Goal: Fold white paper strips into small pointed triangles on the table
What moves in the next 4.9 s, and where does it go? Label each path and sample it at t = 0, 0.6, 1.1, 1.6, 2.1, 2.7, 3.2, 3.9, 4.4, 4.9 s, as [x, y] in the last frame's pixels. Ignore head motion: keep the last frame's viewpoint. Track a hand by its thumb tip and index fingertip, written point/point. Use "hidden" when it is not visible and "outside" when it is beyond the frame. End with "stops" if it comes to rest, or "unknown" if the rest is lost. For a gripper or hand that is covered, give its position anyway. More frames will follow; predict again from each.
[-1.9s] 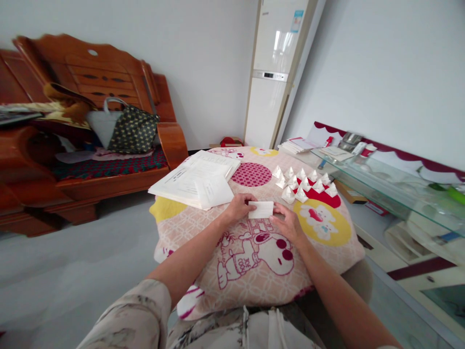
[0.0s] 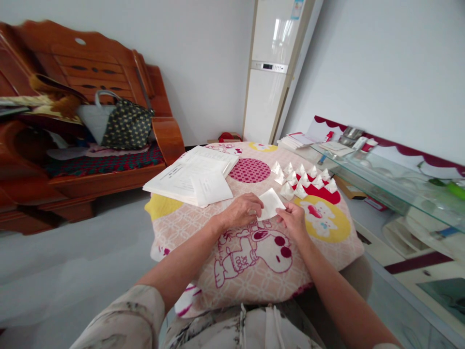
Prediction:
left hand: [257, 216]/[259, 220] [247, 218]/[257, 222] [260, 214]/[258, 220] [260, 212]/[258, 215] [260, 212]/[257, 215] [259, 212]/[257, 215] [258, 213]/[257, 215] [257, 213]/[256, 213] stops
right hand: [276, 208]/[277, 212] [271, 220]/[269, 217] [278, 220]/[278, 227] [271, 228]/[269, 236] [270, 230]/[268, 237] [270, 230]/[269, 238] [270, 229]/[267, 235] [268, 229]/[266, 234] [266, 231]/[261, 233] [263, 232]/[263, 233]

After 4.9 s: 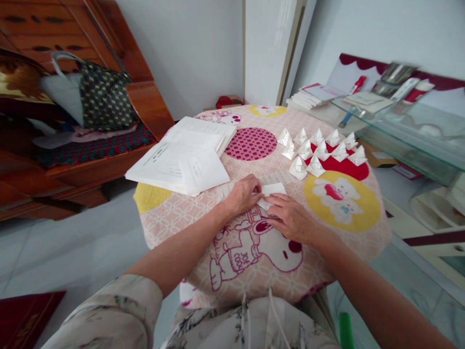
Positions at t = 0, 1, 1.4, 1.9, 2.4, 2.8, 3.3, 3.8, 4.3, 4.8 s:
left hand: [260, 193]/[260, 193] [247, 205]/[255, 202] [252, 200]/[259, 200] [259, 209]/[266, 206] [259, 216]/[269, 214] [259, 219]/[269, 219] stops
right hand: [268, 220]/[268, 221] [270, 219]/[271, 220] [268, 219]/[267, 217] [282, 208]/[271, 206] [283, 209]/[276, 212] [273, 197]/[274, 203] stops

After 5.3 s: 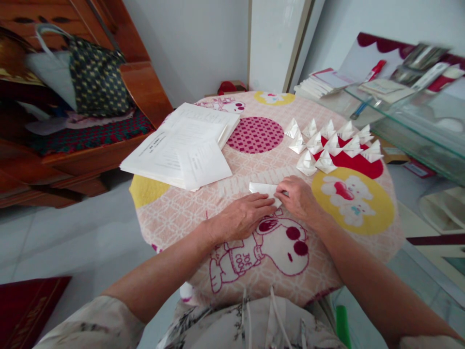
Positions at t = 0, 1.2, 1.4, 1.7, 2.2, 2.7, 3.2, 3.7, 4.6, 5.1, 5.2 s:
right hand: [277, 192]/[278, 198] [282, 200]/[280, 199] [288, 195]/[287, 195] [299, 187]/[290, 187] [277, 190]/[271, 185] [280, 190]/[273, 188] [288, 191]/[283, 195] [288, 191]/[283, 195] [281, 194]/[280, 203] stops

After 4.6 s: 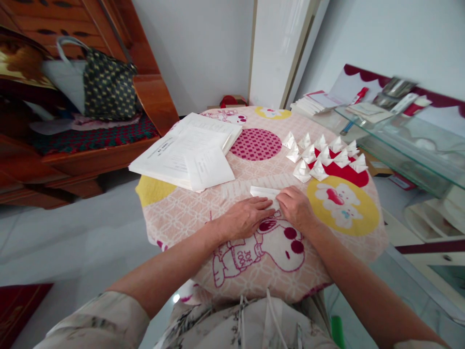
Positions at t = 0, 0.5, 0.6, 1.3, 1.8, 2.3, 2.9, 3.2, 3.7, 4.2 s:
left hand: [265, 219]/[275, 212] [268, 218]/[277, 215] [268, 219]/[277, 215] [267, 219]/[274, 217] [268, 217]/[276, 200] [267, 217]/[275, 200] [268, 217]/[273, 204] [267, 217]/[273, 205] [268, 216]/[273, 204] [263, 212]/[268, 208]
right hand: [279, 198]/[277, 206] [277, 200]/[276, 207] [277, 200]/[276, 207] [277, 203]/[267, 203] [276, 206]/[271, 209] [277, 207]/[270, 208] [295, 193]/[289, 195] [275, 197]/[274, 199] [296, 199]/[297, 200] [270, 198]/[272, 200]

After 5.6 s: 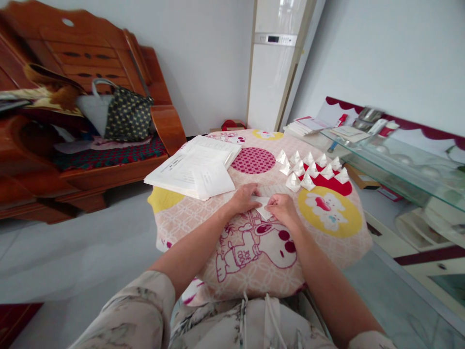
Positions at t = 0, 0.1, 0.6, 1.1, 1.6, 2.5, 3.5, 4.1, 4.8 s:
small folded white paper: [264, 206] [264, 206] [270, 212] [268, 206] [271, 199] [265, 205] stops
left hand: [258, 205]/[259, 198] [257, 205]/[257, 199] [260, 205]/[261, 204] [256, 204]/[264, 199] [261, 201]/[263, 204] [254, 206]/[253, 209] stops
right hand: [267, 208]/[268, 208] [268, 207]/[269, 207] [276, 201]/[277, 195] [279, 204]/[277, 203] [278, 200]/[274, 205] [275, 208]/[274, 213] stops

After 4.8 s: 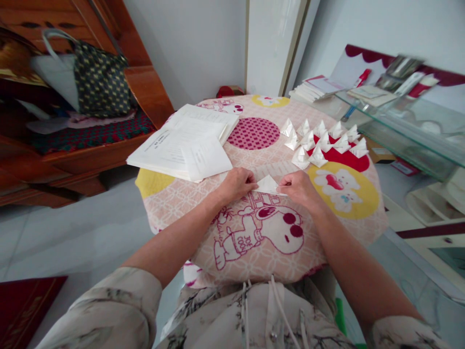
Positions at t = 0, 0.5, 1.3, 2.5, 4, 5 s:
left hand: [255, 186]/[252, 188] [255, 186]/[253, 188] [260, 188]/[264, 194] [259, 194]/[270, 194] [251, 188]/[259, 184] [257, 181]/[257, 178]
right hand: [279, 189]/[281, 193] [279, 189]/[281, 193] [278, 189]/[279, 190] [282, 192]/[279, 194] [272, 189]/[273, 190] [278, 176]/[281, 177]

